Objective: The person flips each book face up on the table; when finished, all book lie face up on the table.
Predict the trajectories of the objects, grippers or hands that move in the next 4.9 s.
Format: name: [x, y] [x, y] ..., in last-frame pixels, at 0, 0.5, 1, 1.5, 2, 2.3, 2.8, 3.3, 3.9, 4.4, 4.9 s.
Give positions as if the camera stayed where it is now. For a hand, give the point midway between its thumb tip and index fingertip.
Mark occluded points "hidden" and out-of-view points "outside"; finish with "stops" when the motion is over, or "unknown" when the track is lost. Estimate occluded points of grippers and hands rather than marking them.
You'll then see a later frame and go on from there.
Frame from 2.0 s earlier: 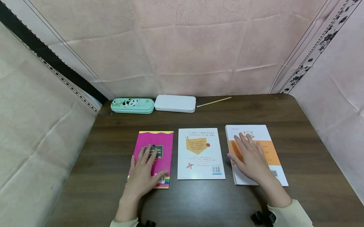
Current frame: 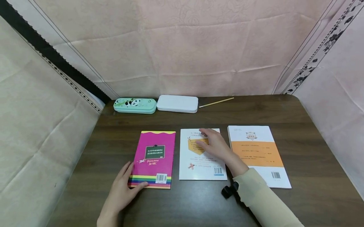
pink ABC book: [154, 158] [154, 158] [154, 158] [155, 157] [157, 154] [158, 150] [160, 149] [159, 150] [161, 142] [161, 137] [156, 139]
left hand: [139, 171] [140, 175] [142, 174] [144, 172] [148, 168] [149, 164] [149, 163] [144, 169] [142, 165] [140, 161] [139, 160]
right hand: [196, 136] [187, 134] [178, 135] [174, 136] [173, 135] [174, 132] [176, 125] [176, 126] [176, 118] [177, 114] [177, 112]

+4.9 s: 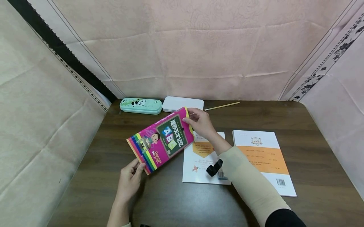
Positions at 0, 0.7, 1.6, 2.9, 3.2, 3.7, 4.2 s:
pink ABC book: [162, 140] [164, 149] [164, 154] [160, 152] stops
left hand: [144, 160] [139, 156] [142, 165] [145, 168] [147, 167] [157, 162] [170, 158]
right hand: [183, 114] [176, 125] [185, 144] [178, 134] [181, 133] [192, 131] [202, 130]

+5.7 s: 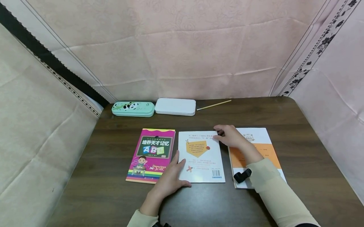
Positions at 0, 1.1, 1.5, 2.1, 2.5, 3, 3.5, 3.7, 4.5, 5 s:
white cartoon cat book: [200, 156] [201, 157] [202, 150] [204, 144] [203, 138] [198, 143] [197, 149] [195, 153] [195, 154] [199, 153]
left hand: [188, 171] [188, 171] [185, 167] [179, 160] [177, 158] [181, 163] [172, 155] [169, 156] [173, 159] [179, 165]
right hand: [212, 133] [216, 136] [220, 130] [226, 122] [225, 117] [218, 113] [204, 119] [204, 122] [215, 147] [216, 139]

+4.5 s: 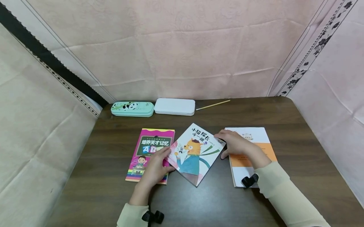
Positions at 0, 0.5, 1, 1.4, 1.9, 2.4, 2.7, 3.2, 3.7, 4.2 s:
left hand: [173, 158] [178, 164] [181, 165] [187, 161] [204, 163] [219, 166] [227, 168] [235, 172] stops
right hand: [215, 146] [215, 139] [213, 134] [222, 130] [236, 129] [248, 130] [252, 133] [256, 134] [259, 133] [264, 132]

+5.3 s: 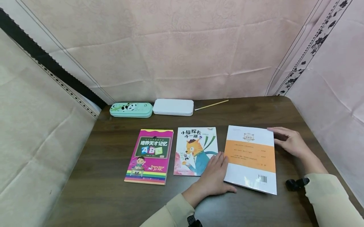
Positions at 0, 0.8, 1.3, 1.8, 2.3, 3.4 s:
white and orange illustrated book: [250, 157] [254, 146] [250, 141] [244, 149] [241, 155] [246, 156]
left hand: [231, 172] [235, 167] [233, 168] [221, 150] [217, 146] [225, 151]
right hand: [268, 135] [271, 119] [264, 111] [246, 116] [246, 127] [261, 132]

